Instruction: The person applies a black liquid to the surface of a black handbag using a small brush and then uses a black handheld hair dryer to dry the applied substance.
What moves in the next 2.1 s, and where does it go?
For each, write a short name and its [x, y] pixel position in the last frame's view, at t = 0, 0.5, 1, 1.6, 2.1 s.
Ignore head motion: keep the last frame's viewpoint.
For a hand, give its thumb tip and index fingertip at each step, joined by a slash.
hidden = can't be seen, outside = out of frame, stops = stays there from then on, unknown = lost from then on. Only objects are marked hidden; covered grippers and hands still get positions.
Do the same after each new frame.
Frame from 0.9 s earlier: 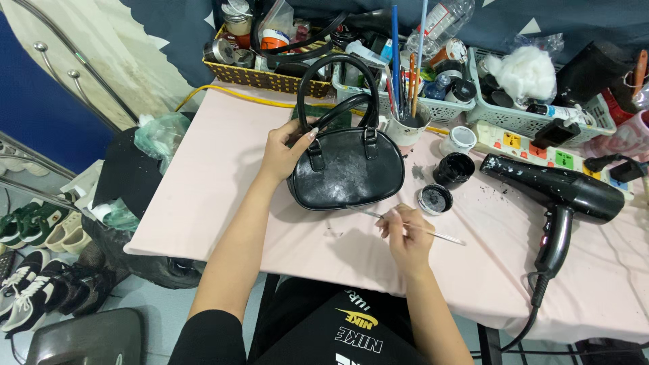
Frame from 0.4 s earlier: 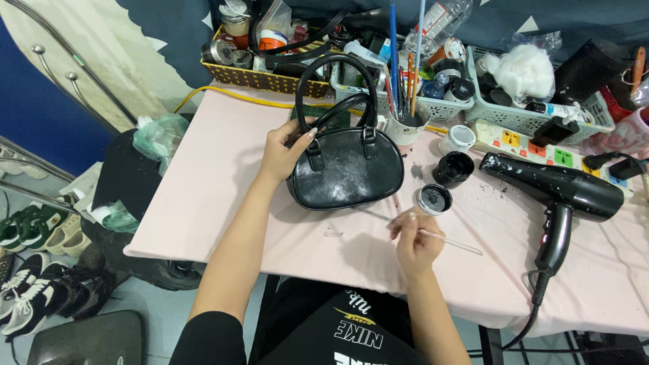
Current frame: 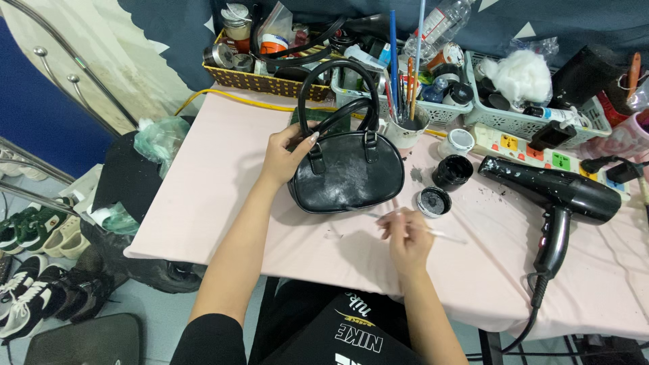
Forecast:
small thin paintbrush: [412, 226] [418, 228] [421, 223] [432, 226] [412, 229]
right hand: [397, 213]/[392, 220] [406, 216]/[401, 221] [413, 208]/[407, 214] [431, 213]/[423, 212] [395, 214]/[397, 220]

